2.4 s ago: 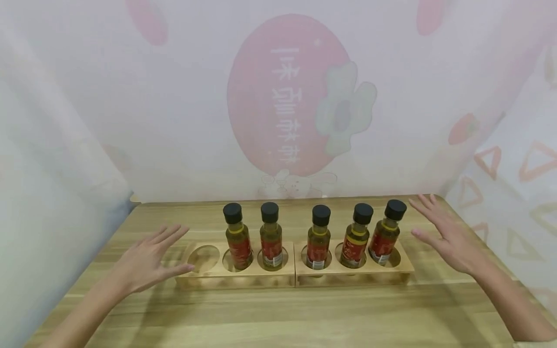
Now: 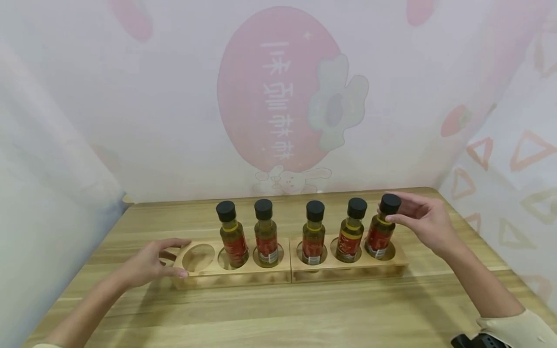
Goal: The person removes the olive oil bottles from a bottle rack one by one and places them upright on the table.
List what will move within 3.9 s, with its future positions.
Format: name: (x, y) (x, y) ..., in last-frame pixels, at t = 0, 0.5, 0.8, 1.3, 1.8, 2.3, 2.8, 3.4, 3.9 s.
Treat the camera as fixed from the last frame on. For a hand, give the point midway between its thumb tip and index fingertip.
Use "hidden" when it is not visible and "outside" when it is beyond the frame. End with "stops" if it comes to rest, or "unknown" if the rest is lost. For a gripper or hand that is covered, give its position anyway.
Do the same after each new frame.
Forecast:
olive oil bottle with red label and black cap: (380, 227) (383, 226) (384, 225) (385, 221) (386, 218) (388, 211) (391, 204) (390, 197) (385, 194)
right hand: (373, 207) (376, 205) (377, 201) (378, 195) (379, 191) (384, 183) (389, 173) (387, 168) (381, 167)

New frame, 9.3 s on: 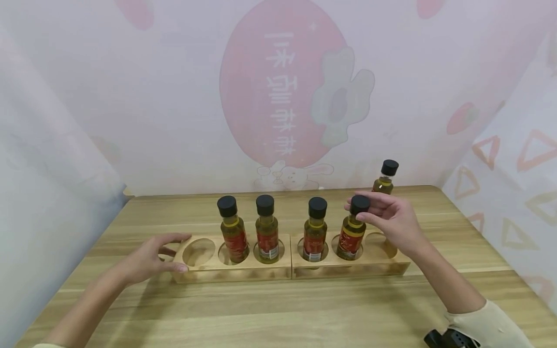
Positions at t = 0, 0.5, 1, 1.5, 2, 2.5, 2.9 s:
olive oil bottle with red label and black cap: (353, 228) (353, 228) (353, 228) (353, 227) (356, 225) (358, 219) (359, 215)
right hand: (342, 206) (341, 205) (343, 203) (342, 202) (347, 196) (352, 186) (354, 180)

